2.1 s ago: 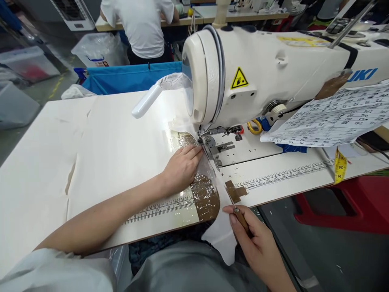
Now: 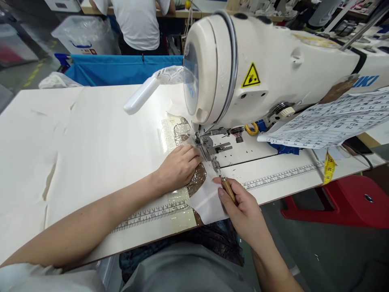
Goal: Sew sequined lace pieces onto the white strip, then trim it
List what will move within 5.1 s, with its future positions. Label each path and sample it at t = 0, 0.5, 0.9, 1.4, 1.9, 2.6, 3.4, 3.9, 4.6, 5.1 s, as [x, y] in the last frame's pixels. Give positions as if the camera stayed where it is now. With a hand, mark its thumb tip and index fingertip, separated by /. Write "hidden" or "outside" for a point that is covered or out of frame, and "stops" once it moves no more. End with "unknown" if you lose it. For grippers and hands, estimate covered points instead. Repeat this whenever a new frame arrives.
wooden-handled awl: [226, 186] [220, 179] [218, 189] [221, 181] [211, 164] [210, 163] [209, 163] [212, 167] [231, 208] [227, 207]
sheer white fabric piece: [210, 188] [202, 184] [202, 188] [199, 181] [197, 172] [197, 173] [197, 170] [199, 175] [210, 198] [208, 195]
left hand: [196, 162]/[203, 160] [195, 158]/[200, 152] [201, 159]/[198, 157] [195, 148]/[197, 151] [199, 148]/[196, 152] [200, 148]/[196, 152] [199, 147]/[195, 151] [193, 153]/[199, 154] [198, 165]/[204, 159] [195, 169]/[205, 158]
right hand: [219, 188]/[211, 181] [215, 181]/[208, 174] [207, 194]/[201, 180] [218, 187]/[215, 174] [216, 173]/[211, 164] [216, 171]/[210, 163] [215, 171]/[210, 162] [216, 173]/[212, 163] [236, 215]/[225, 205] [234, 212]/[222, 197]

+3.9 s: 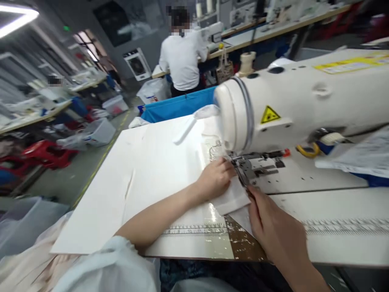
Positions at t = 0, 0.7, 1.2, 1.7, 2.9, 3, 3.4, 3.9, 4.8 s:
wooden-handled awl: [249, 191] [275, 247] [269, 244] [264, 228] [251, 208] [251, 207] [251, 210] [290, 240] [299, 246]
sheer white fabric piece: [234, 199] [250, 234] [247, 228] [246, 220] [239, 204] [238, 202] [238, 199] [223, 173] [222, 170]
left hand: [227, 174]/[234, 176] [233, 188]/[239, 182] [229, 192]/[240, 180] [233, 191]/[237, 174] [232, 188]/[236, 174] [229, 184]/[236, 173] [238, 192]/[239, 180] [241, 200]/[242, 184] [239, 203]/[242, 186]
right hand: [253, 199]/[248, 187] [283, 259]/[267, 241] [279, 253]/[262, 230] [272, 234]/[259, 218] [259, 217]/[248, 203] [257, 216]/[247, 201] [255, 217]/[244, 203] [288, 244]/[274, 223] [293, 247]/[280, 226]

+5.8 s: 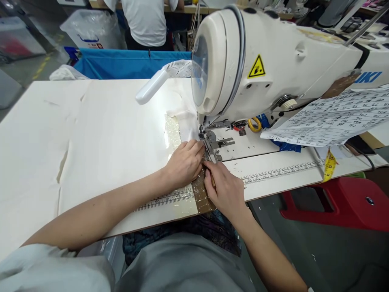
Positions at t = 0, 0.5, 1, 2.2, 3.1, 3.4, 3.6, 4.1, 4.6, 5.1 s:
wooden-handled awl: [207, 161] [210, 159] [215, 183] outside [227, 243] hidden hidden hidden hidden [185, 228]
sheer white fabric piece: [188, 128] [189, 127] [186, 123] [183, 119] stops
long white elastic strip: [226, 193] [226, 193] [226, 193] [227, 291] outside hidden outside [223, 261] [206, 250] [177, 282]
white paper sheet: [44, 187] [44, 187] [44, 187] [44, 187] [44, 187] [44, 187] [44, 187] [44, 187] [44, 187] [60, 197]
left hand: [202, 160]/[205, 150] [201, 158]/[203, 147] [197, 152]/[202, 143] [207, 288]/[218, 272] outside outside/[190, 284] outside/[184, 240] [192, 288]/[194, 264] [189, 278]/[191, 256] [35, 243]/[37, 228]
right hand: [208, 170]/[204, 162] [205, 170]/[203, 163] [216, 193]/[210, 176] outside [227, 254]/[216, 233] unknown

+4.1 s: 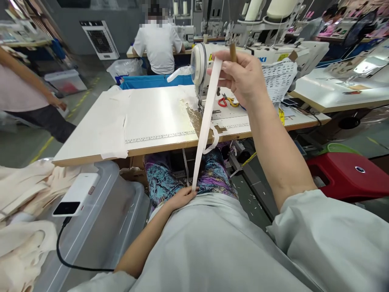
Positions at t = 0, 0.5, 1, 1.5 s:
wooden-handled awl: [233, 49] [222, 54] [192, 124] [192, 115]
long white elastic strip: [207, 122] [201, 124] [189, 149] hidden
left hand: [199, 193]/[200, 190] [197, 188]/[198, 185] [123, 137]/[121, 136] [115, 114]/[115, 120]
right hand: [222, 65]/[215, 57] [217, 74]/[209, 70] [191, 126]/[188, 129] [187, 115]/[184, 121]

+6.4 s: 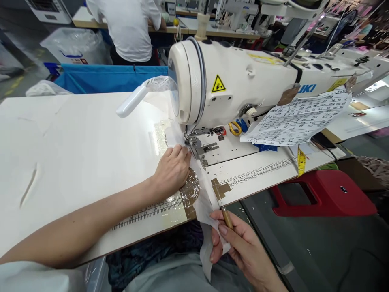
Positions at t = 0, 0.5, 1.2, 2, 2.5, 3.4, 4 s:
wooden-handled awl: [226, 215] [222, 224] [220, 210] [217, 195] [213, 188] [199, 158] [198, 159]
sheer white fabric piece: [205, 199] [199, 193] [196, 184] [195, 175] [201, 183] [187, 159] [187, 160]
left hand: [187, 164]/[190, 157] [189, 165]/[189, 154] [190, 167]/[191, 155] [185, 157]/[189, 153] [185, 148]/[185, 150] [188, 147]/[186, 148] [190, 148]/[187, 151]
right hand: [219, 223]/[209, 216] [215, 225]/[207, 220] [213, 211]/[204, 205] [211, 198]/[199, 189] [214, 192]/[202, 181] [202, 167]/[197, 159] [201, 167]/[196, 159]

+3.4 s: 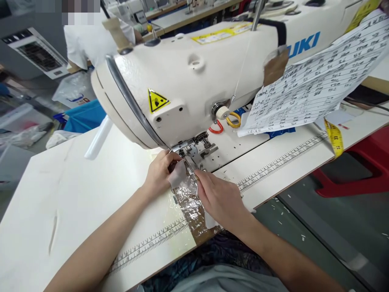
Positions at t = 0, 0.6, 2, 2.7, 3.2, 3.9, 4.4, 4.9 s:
wooden-handled awl: [194, 171] [194, 172] [233, 227] [227, 213] [217, 202] [205, 187] [199, 195] [203, 202]
sheer white fabric piece: [182, 175] [182, 177] [212, 218] [209, 217] [203, 211] [196, 202] [190, 203] [190, 196]
left hand: [180, 161]/[180, 162] [182, 163]/[181, 166] [173, 177]/[186, 165] [175, 172]/[186, 165] [175, 174]/[187, 166] [180, 176]/[187, 169] [180, 170]/[184, 165] [177, 162]/[182, 162]
right hand: [199, 181]/[194, 172] [199, 181]/[193, 171] [221, 233]/[214, 227] [218, 218]/[212, 210] [211, 206]/[204, 199] [202, 192]/[196, 188] [195, 201]/[187, 190] [199, 206]/[190, 194]

